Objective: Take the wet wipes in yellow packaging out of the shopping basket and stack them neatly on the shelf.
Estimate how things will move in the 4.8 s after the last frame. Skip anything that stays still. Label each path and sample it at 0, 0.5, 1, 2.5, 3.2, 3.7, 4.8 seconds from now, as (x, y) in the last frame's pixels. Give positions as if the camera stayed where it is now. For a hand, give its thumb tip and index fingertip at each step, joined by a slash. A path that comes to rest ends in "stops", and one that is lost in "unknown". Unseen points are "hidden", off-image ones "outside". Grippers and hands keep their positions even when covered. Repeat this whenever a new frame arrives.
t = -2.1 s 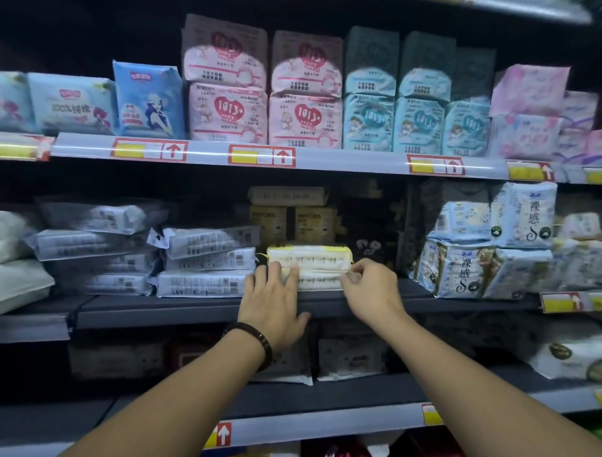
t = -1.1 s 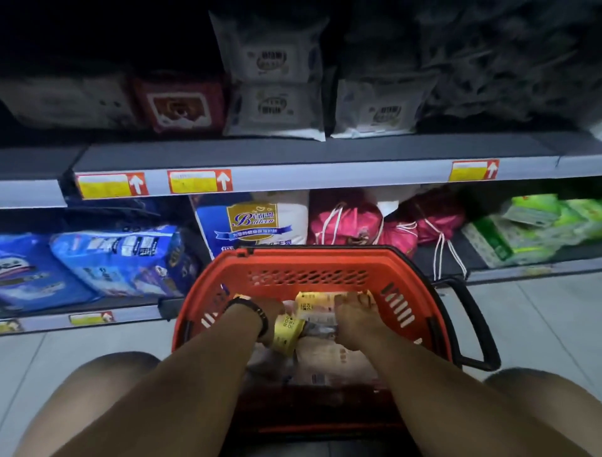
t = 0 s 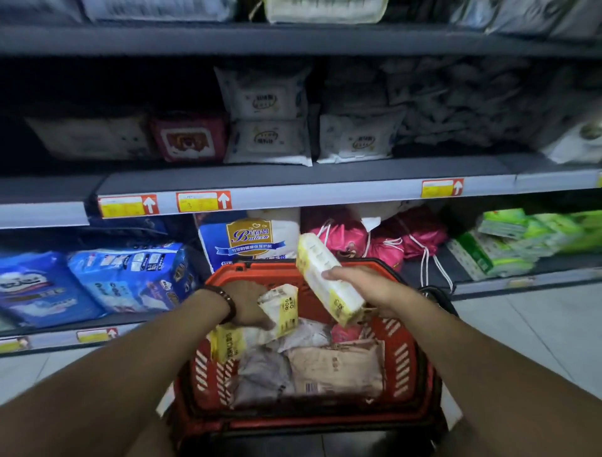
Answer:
yellow wet wipes pack: (329, 280) (334, 249) (334, 242) (339, 225) (318, 201) (309, 187) outside
yellow wet wipes pack: (256, 323) (282, 263) (286, 240) (290, 237) (329, 235) (310, 236) outside
left hand: (275, 324)/(265, 302) (291, 234)/(297, 243) (299, 253)/(292, 237) (303, 245)/(295, 231) (291, 210)/(288, 211) (295, 209)/(265, 176) outside
right hand: (318, 275)/(324, 281) (315, 241)/(311, 243) (326, 236)/(323, 230) (379, 194)/(322, 215) (356, 179)/(383, 176) (332, 202)/(356, 188) outside

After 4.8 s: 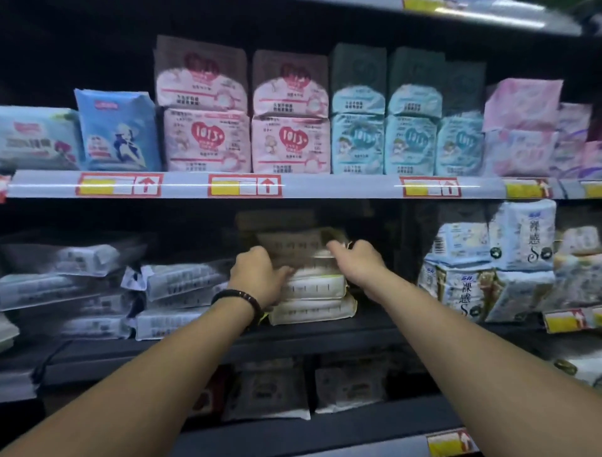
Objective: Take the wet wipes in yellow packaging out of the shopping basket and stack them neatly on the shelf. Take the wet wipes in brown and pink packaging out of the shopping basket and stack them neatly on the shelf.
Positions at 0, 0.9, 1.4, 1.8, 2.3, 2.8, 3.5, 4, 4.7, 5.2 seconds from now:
yellow wet wipes pack: (299, 246) hidden hidden hidden hidden hidden (316, 216) stops
yellow wet wipes pack: (306, 268) hidden hidden hidden hidden (317, 244) stops
brown wet wipes pack: outside outside outside outside outside outside (102, 446) (77, 443) (76, 426) (76, 426)
left hand: (292, 266)/(270, 269) outside outside outside outside outside outside outside outside outside
right hand: (328, 238)/(341, 257) outside outside outside outside outside outside/(166, 415) (100, 456)/(127, 412) outside outside

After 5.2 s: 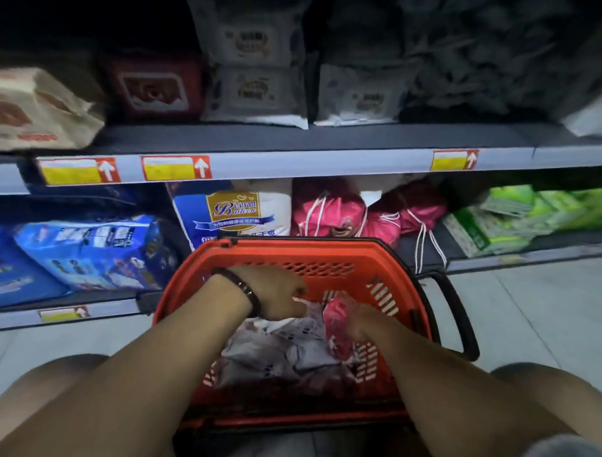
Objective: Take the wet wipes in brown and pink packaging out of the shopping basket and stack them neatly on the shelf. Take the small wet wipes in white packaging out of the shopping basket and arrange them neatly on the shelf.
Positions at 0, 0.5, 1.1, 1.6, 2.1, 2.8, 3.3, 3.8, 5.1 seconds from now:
pink wet wipes pack: (339, 327) (338, 328) (290, 298) (244, 222) (183, 104) (149, 118) stops
small white wet wipes pack: (296, 325) (296, 325) (296, 325) (296, 325) (296, 325) (296, 325) (296, 325) (291, 314) (335, 256)
small white wet wipes pack: hidden hidden hidden (246, 362) (246, 362) (246, 362) (246, 362) (267, 352) (250, 279)
left hand: (310, 308)/(306, 295) (317, 293)/(309, 286) (298, 314)/(294, 257) (235, 245)/(228, 190) (132, 131)/(99, 71) (144, 167)/(90, 103) (260, 313)/(259, 300) (266, 346)/(257, 313) (267, 282)/(254, 275)
right hand: (343, 336)/(340, 290) (337, 320)/(330, 302) (306, 254)/(310, 257) (305, 190)/(292, 203) (180, 105)/(216, 85) (167, 127)/(179, 88) (304, 310)/(306, 314) (298, 334)/(310, 299) (320, 215)/(316, 231)

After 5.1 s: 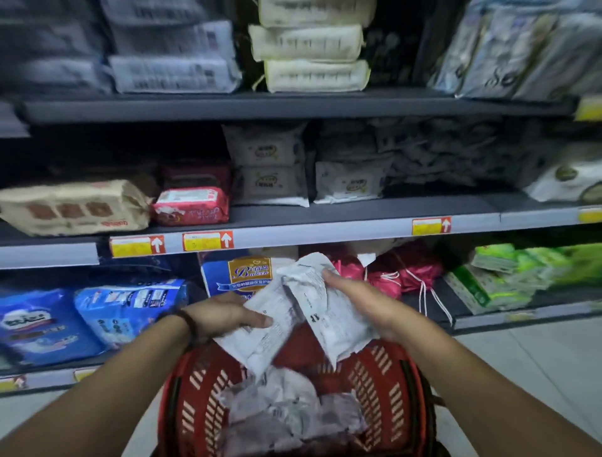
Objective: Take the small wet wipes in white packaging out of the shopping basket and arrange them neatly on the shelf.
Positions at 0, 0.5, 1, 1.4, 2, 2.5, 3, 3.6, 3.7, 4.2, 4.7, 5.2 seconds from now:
small white wet wipes pack: (329, 306) (313, 244) (278, 249) (273, 249) (299, 245) (308, 243) (299, 234) (249, 187) (248, 186) (276, 160) stops
small white wet wipes pack: (262, 325) (270, 270) (267, 289) (258, 287) (264, 257) (269, 250) (242, 221) (186, 203) (186, 204) (241, 201) (278, 197) (277, 198)
left hand: (275, 329)/(265, 326) (275, 255)/(283, 256) (274, 221)/(293, 233) (280, 233)/(287, 235) (273, 239)/(296, 250) (264, 230)/(269, 236) (241, 214)/(235, 207) (210, 211)/(183, 200) (204, 205)/(181, 196) (246, 202)/(240, 196) (259, 203)/(235, 176) (285, 239)/(275, 200)
right hand: (316, 273)/(316, 287) (311, 253)/(321, 246) (299, 280)/(307, 258) (308, 274)/(310, 214) (284, 279)/(317, 226) (306, 251)/(330, 233) (299, 250)/(333, 232) (245, 184)/(298, 179) (249, 187)/(297, 183) (283, 211)/(291, 214) (300, 207)/(310, 202) (303, 225)/(306, 203)

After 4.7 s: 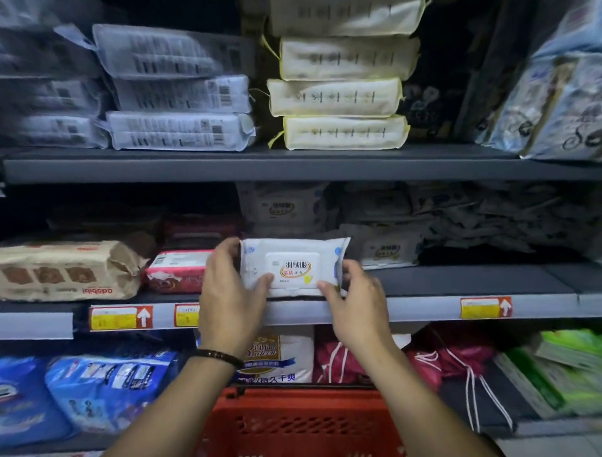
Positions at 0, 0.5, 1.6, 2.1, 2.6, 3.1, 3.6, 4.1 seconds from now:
small white wet wipes pack: hidden hidden outside outside outside (349, 434) (318, 375) (314, 395)
small white wet wipes pack: hidden hidden outside outside outside outside (283, 409) (265, 402)
left hand: (269, 275)/(242, 242) (298, 321)/(289, 271) outside outside outside outside/(268, 445) (294, 328)/(324, 344) (276, 335)/(296, 337)
right hand: (319, 281)/(331, 274) (322, 302)/(326, 276) outside outside outside (340, 439)/(343, 418) (317, 423)/(328, 341) (348, 430)/(334, 331)

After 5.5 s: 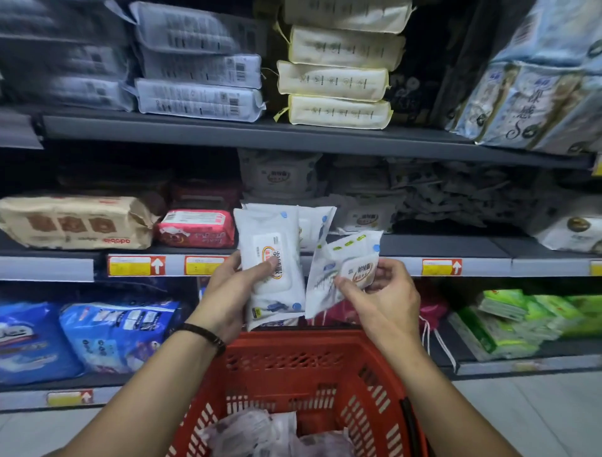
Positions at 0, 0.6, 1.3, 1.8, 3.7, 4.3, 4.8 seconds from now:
small white wet wipes pack: (342, 273) (365, 228) (391, 226) hidden hidden hidden hidden
small white wet wipes pack: (270, 266) (295, 274) (351, 234) (371, 215) (374, 229) stops
small white wet wipes pack: (277, 435) hidden hidden hidden (271, 447) (298, 408) (284, 371)
left hand: (276, 264)/(272, 252) (303, 274)/(288, 261) (368, 244)/(359, 238) (350, 230)/(334, 198) (291, 396)/(280, 386) (285, 406)/(281, 390) (283, 370)/(282, 350)
right hand: (338, 280)/(368, 265) (350, 221)/(397, 224) (393, 233)/(380, 251) (394, 216)/(402, 213) outside (307, 396)/(291, 392) (314, 445)/(312, 427)

